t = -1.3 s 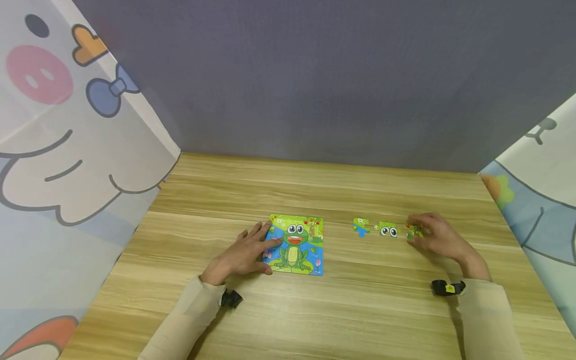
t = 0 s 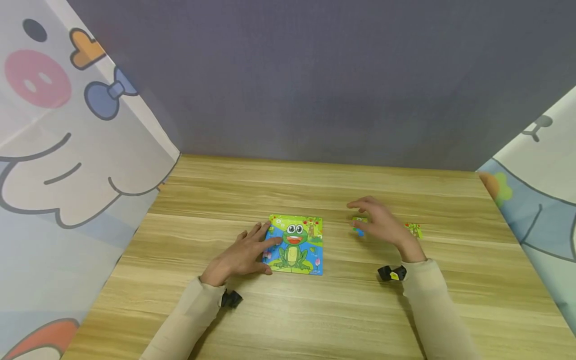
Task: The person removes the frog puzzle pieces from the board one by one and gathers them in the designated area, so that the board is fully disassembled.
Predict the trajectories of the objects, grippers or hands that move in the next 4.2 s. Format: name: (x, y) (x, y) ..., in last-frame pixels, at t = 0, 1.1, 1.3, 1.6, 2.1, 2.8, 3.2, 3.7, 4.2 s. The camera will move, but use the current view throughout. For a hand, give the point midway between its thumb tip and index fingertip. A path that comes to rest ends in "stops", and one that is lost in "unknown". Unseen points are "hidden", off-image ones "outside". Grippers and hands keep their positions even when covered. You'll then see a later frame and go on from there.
left hand: (275, 261) (274, 270) (274, 273) stops
right hand: (352, 217) (296, 232) (289, 236) (285, 240) (277, 241) stops

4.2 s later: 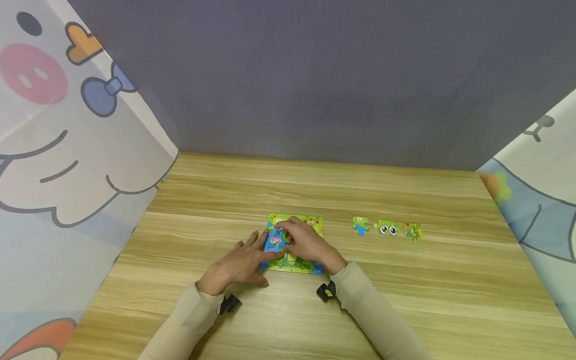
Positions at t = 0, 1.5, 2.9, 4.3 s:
blue lotus puzzle piece: (276, 241) (275, 242) (274, 241) (314, 235)
right hand: (277, 242) (276, 245) (277, 247) (317, 241)

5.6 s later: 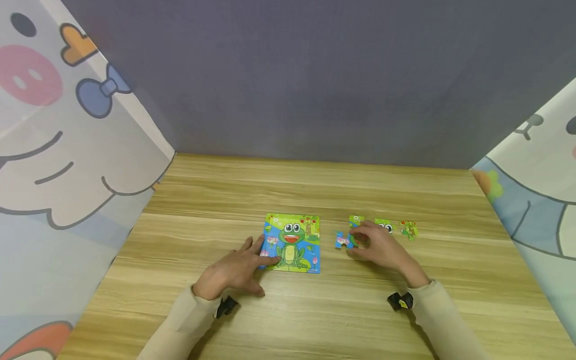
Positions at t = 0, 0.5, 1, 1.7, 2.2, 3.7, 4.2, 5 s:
blue lotus puzzle piece: (345, 240) (355, 244) stops
right hand: (351, 248) (362, 251) (364, 250) (365, 251) (364, 247) (292, 245) (288, 243) (287, 244)

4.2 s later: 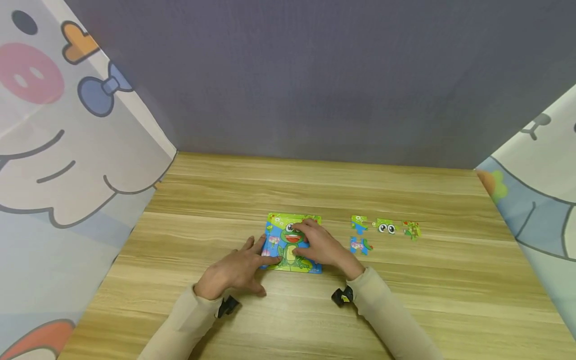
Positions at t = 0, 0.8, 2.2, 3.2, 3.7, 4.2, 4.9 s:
frog mouth puzzle piece: (292, 242) (292, 242) (293, 242) (292, 241) (293, 241) (298, 240) (326, 244)
right hand: (290, 243) (289, 244) (288, 244) (288, 246) (290, 244) (298, 242) (326, 246)

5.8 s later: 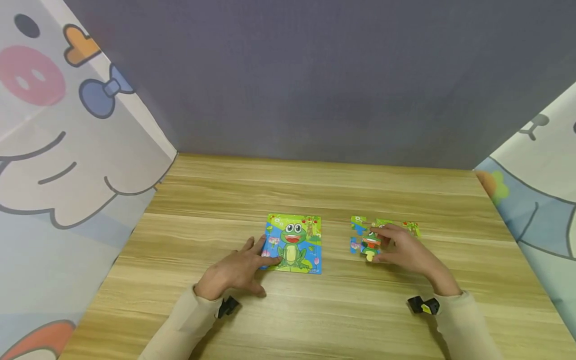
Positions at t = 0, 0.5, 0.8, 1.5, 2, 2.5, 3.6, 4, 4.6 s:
frog mouth puzzle piece: (371, 246) (383, 249) stops
right hand: (373, 249) (387, 251) (391, 254) (393, 252) (394, 252) (397, 245) (333, 233) (312, 237) (304, 243)

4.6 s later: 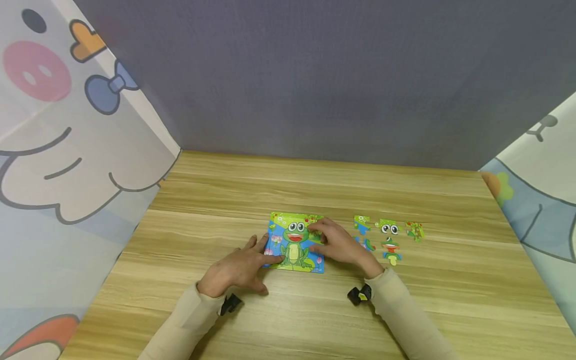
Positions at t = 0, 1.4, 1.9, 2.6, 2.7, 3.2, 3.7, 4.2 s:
blue and green pond puzzle piece: (314, 241) (314, 242) (314, 242) (315, 240) (315, 239) (325, 239) (340, 238) (363, 241)
right hand: (307, 242) (304, 247) (306, 247) (308, 244) (309, 244) (320, 243) (337, 242) (360, 245)

